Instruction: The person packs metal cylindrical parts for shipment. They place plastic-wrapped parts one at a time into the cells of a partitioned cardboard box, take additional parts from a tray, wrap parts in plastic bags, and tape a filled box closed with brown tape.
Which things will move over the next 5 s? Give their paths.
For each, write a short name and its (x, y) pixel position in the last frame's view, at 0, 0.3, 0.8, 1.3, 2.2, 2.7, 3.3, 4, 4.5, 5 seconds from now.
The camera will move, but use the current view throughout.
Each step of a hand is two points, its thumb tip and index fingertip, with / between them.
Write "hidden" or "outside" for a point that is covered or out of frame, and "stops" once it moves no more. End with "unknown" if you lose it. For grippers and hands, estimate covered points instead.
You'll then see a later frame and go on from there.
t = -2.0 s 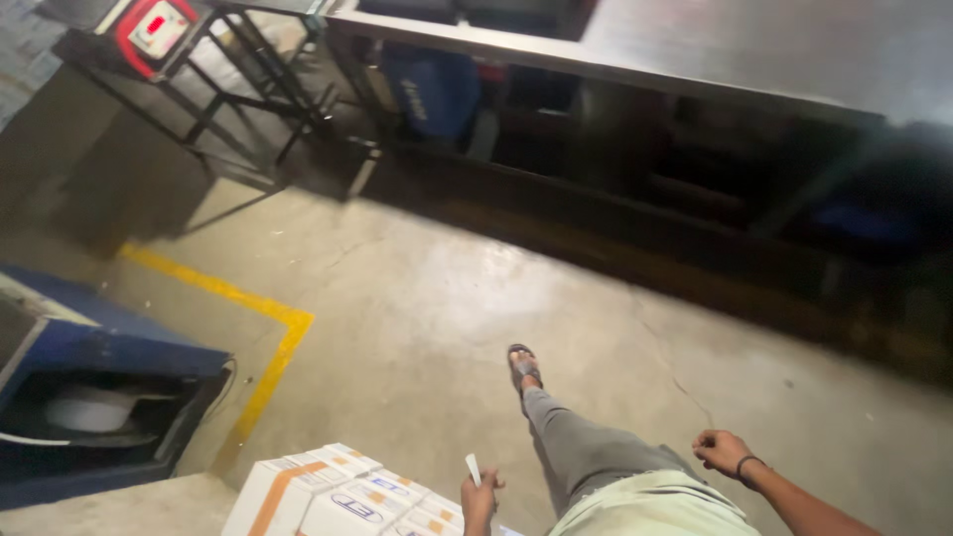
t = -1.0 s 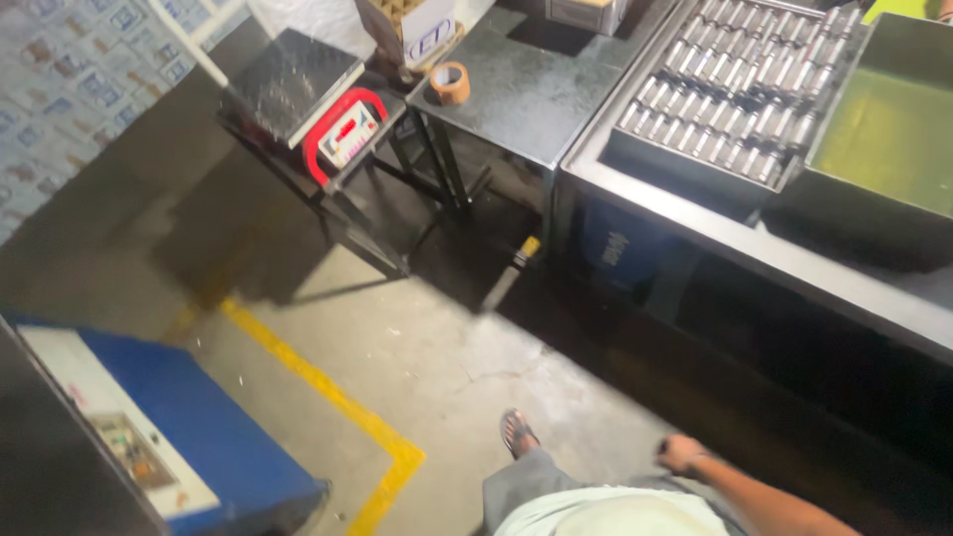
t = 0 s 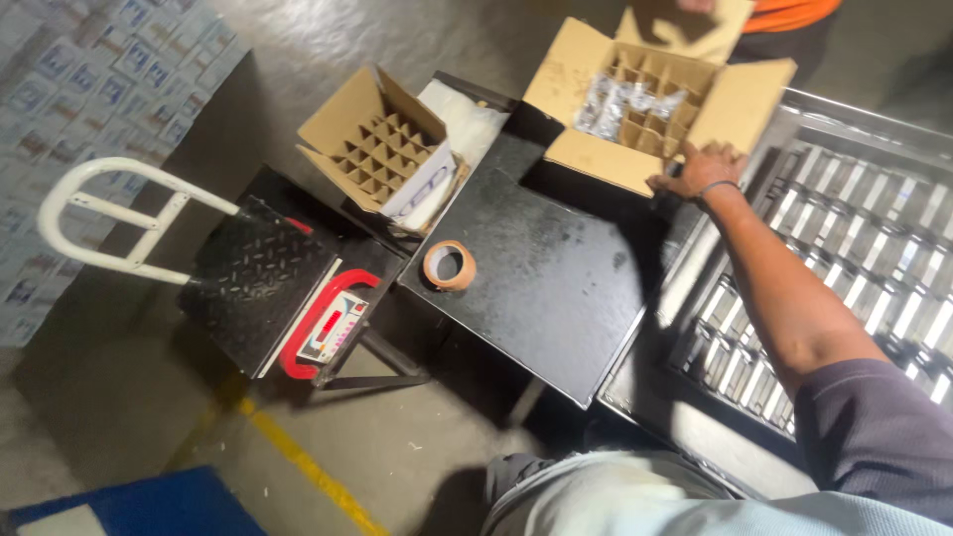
partitioned cardboard box: (643, 104) (644, 117) (638, 164) (619, 272) (598, 330) (592, 337) (606, 337) (606, 326) stops
small folded bunch of plastic bags: (411, 486) (416, 459) (425, 414) (524, 276) (515, 361) (509, 360) (566, 321) (588, 362) (644, 408) (637, 370)
left hand: (471, 494)/(473, 501) (464, 486)/(467, 498) (436, 411)/(430, 423) (527, 282)/(521, 241) (524, 369)/(515, 335) (522, 368)/(513, 337) (571, 330)/(566, 306) (606, 359)/(617, 349) (682, 416)/(681, 409) (655, 378)/(644, 378)
right hand: (650, 184)/(681, 144) (635, 210)/(672, 161) (621, 261)/(658, 223) (621, 380)/(655, 348) (612, 449)/(636, 420) (610, 452)/(642, 435) (613, 460)/(664, 419) (610, 390)/(626, 385) (679, 415)/(709, 390) (877, 411)/(895, 440)

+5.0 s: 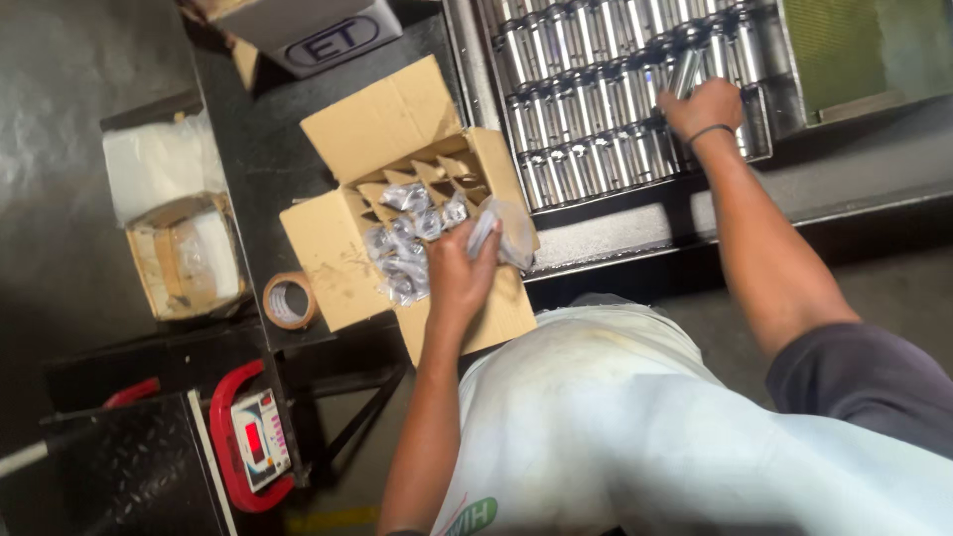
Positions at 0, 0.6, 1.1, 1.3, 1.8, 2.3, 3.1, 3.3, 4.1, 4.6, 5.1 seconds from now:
small folded bunch of plastic bags: (481, 234) (545, 249) (419, 303) (424, 306) (422, 279) (430, 294) (431, 279) (437, 271) (450, 291) (509, 255) (448, 245)
metal cylindrical part: (686, 74) (491, 234) (463, 247) (475, 247) (470, 238) (485, 223) (488, 238) (472, 243) (466, 239) hidden hidden
clear plastic bag: (511, 235) (479, 227) (444, 240) (460, 237) (458, 229) (470, 223) (470, 235) (459, 241) (464, 239) hidden hidden
left hand: (495, 228)/(492, 234) (535, 256)/(540, 234) (410, 261)/(421, 268) (423, 269)/(433, 273) (436, 261)/(446, 270) (474, 251)/(439, 237) (474, 252)/(448, 243) (468, 253)/(445, 241) (433, 263)/(442, 249) (493, 241)/(493, 249) (477, 244)/(470, 263)
right hand: (666, 100)/(690, 111) (550, 250)/(536, 221) (483, 258)/(487, 224) (483, 263)/(480, 233) (465, 234)/(463, 217) (487, 230)/(480, 205) (485, 241)/(483, 226) (483, 264)/(479, 238) (476, 239)/(485, 220) (521, 245)/(529, 216) (695, 105)/(746, 83)

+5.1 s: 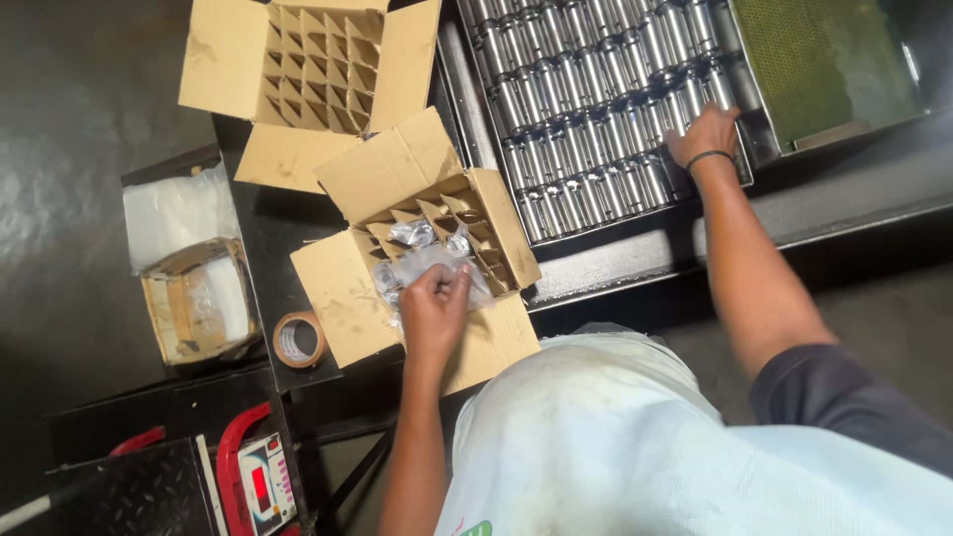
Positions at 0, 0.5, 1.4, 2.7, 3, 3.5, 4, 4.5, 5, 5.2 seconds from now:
small folded bunch of plastic bags: (439, 272) (467, 255) hidden hidden hidden hidden hidden hidden hidden hidden
metal cylindrical part: (718, 92) (529, 265) (453, 309) (455, 309) (455, 309) (455, 309) (455, 309) hidden hidden hidden
left hand: (466, 270)/(460, 289) (495, 261)/(498, 268) (418, 292)/(413, 302) (430, 248)/(418, 243) (417, 262)/(398, 246) (296, 328)/(295, 321) (253, 313)/(251, 310) (290, 296)/(246, 292) (283, 288)/(268, 289) (288, 293)/(277, 296)
right hand: (666, 138)/(711, 116) (567, 252)/(568, 272) (489, 310)/(489, 274) (495, 300)/(495, 292) (503, 292)/(504, 285) (543, 270)/(553, 272) (578, 281)/(585, 284) (563, 276)/(575, 280) (552, 273)/(566, 276) (548, 271)/(560, 274)

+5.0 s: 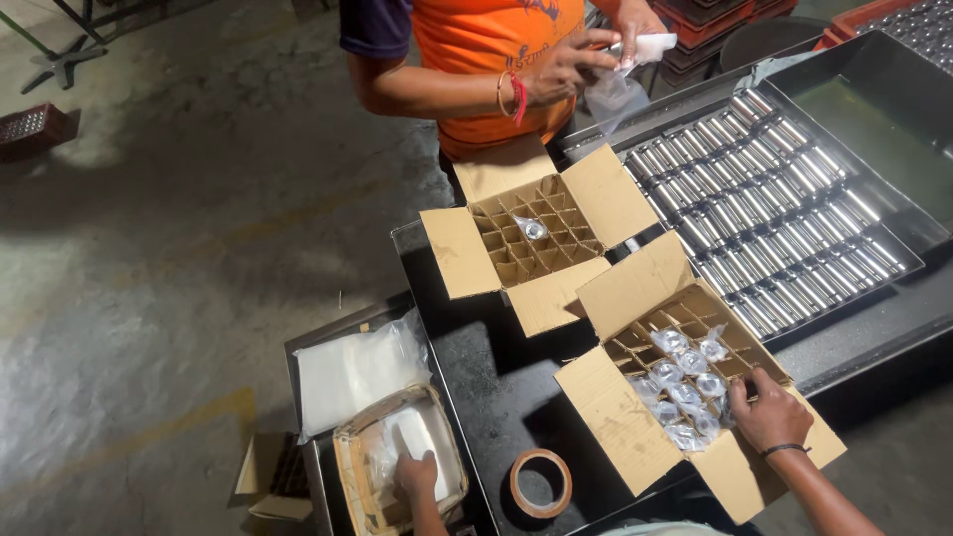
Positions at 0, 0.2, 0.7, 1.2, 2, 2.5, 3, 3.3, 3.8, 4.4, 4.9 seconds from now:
thick stack of plastic bags: (412, 439) (413, 438) (474, 406) (735, 435) (758, 406) (707, 387) (717, 393) (731, 394) (681, 402) (622, 383) (641, 392)
left hand: (431, 445)/(408, 450) (434, 451)/(415, 458) (485, 425)/(480, 427) (670, 452)/(669, 409) (698, 413)/(684, 386) (680, 346)/(696, 350) (724, 340)/(718, 342) (764, 389)/(778, 388) (624, 326)/(636, 333) (642, 376)/(634, 369) (585, 359)/(582, 354)
right hand: (736, 383)/(746, 385) (733, 381)/(742, 384) (661, 407)/(657, 388) (745, 417)/(716, 402) (773, 395)/(758, 398) (713, 392)/(693, 373) (695, 392)/(689, 398) (700, 429)/(684, 406) (695, 410)/(677, 407) (677, 406)/(681, 405) (687, 400)/(697, 396)

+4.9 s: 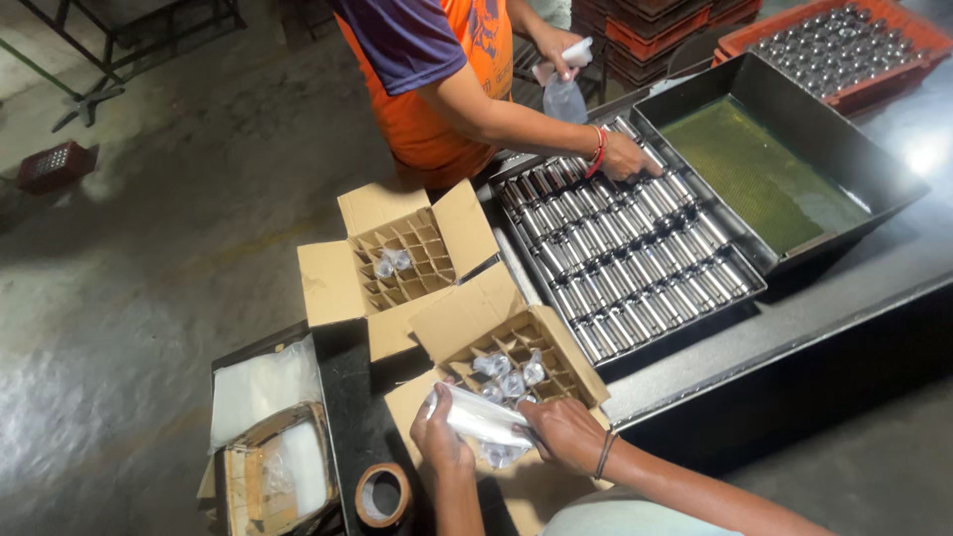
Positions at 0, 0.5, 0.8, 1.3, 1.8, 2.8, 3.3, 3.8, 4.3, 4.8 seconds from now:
thick stack of plastic bags: (481, 417) (545, 404) (595, 417) (632, 393) (567, 383) (537, 476) (558, 432) (543, 399) (562, 415) (547, 402)
metal cylindrical part: hidden hidden hidden (719, 228) (698, 238) (558, 419) hidden hidden hidden hidden
metal cylindrical part: hidden hidden hidden hidden hidden hidden hidden (638, 224) (621, 228) (623, 334)
clear plastic bag: hidden hidden (610, 343) (654, 371) (598, 359) (568, 423) hidden hidden hidden hidden
clear plastic bag: hidden hidden hidden hidden hidden hidden (601, 388) (563, 382) (573, 379) (565, 368)
left hand: (444, 385)/(450, 379) (533, 378)/(539, 369) (570, 386)/(577, 380) (645, 354)/(638, 359) (585, 366)/(580, 382) (525, 439)/(523, 430) (554, 383)/(560, 382) (560, 389)/(551, 402) (578, 391)/(571, 406) (559, 385)/(559, 398)
right hand: (517, 425)/(531, 421) (576, 414)/(578, 401) (626, 326)/(622, 335) (653, 366)/(627, 332) (690, 255)/(713, 256) (596, 435)/(563, 401) (592, 360)/(596, 361) (639, 293)/(644, 262) (598, 256)/(617, 246) (645, 323)/(666, 355)

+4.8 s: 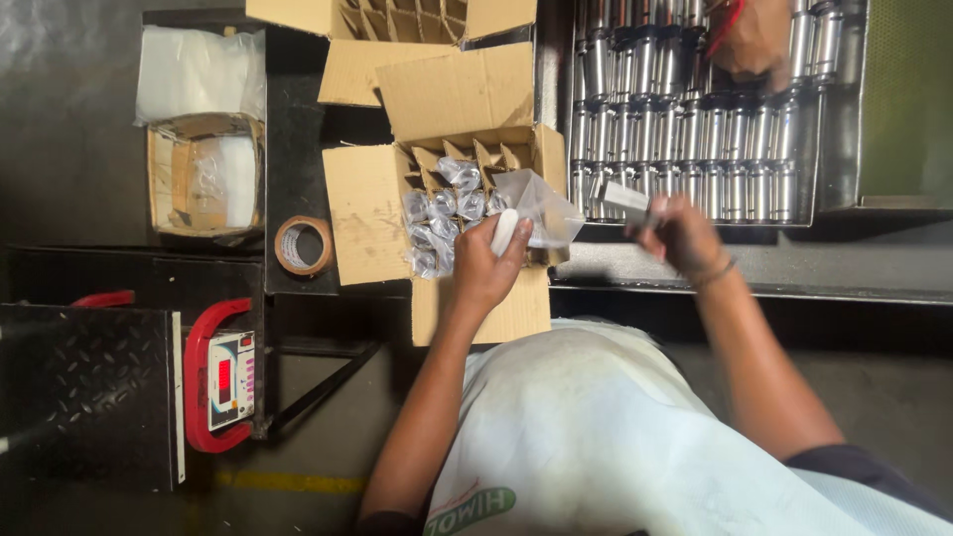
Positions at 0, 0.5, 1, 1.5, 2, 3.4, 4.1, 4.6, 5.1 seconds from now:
thick stack of plastic bags: (505, 234) (477, 271) (451, 292) (470, 269) (481, 243) (553, 241) (499, 244) (472, 272) (488, 249)
metal cylindrical part: (625, 201) (558, 249) (525, 211) (518, 192) hidden hidden hidden (510, 231) hidden
metal cylindrical part: hidden hidden hidden hidden hidden (563, 244) (543, 228) (539, 233) hidden
clear plastic bag: (542, 208) (550, 235) (523, 198) (517, 188) hidden hidden hidden (510, 231) hidden
clear plastic bag: hidden hidden hidden hidden (531, 210) (530, 207) (536, 242) (538, 238) hidden
left hand: (526, 223)/(519, 235) (477, 212)/(484, 222) (449, 235)/(449, 244) (468, 241)/(483, 232) (500, 200)/(498, 202) (571, 239)/(571, 234) (516, 252)/(509, 236) (479, 239)/(492, 231) (517, 201)/(514, 200)
right hand: (657, 200)/(655, 241) (566, 259)/(570, 232) (510, 226)/(524, 218) (531, 200)/(536, 189) (539, 194)/(539, 207) (581, 252)/(581, 229) (534, 247)/(537, 232) (532, 257)/(538, 233) (568, 205)/(567, 205)

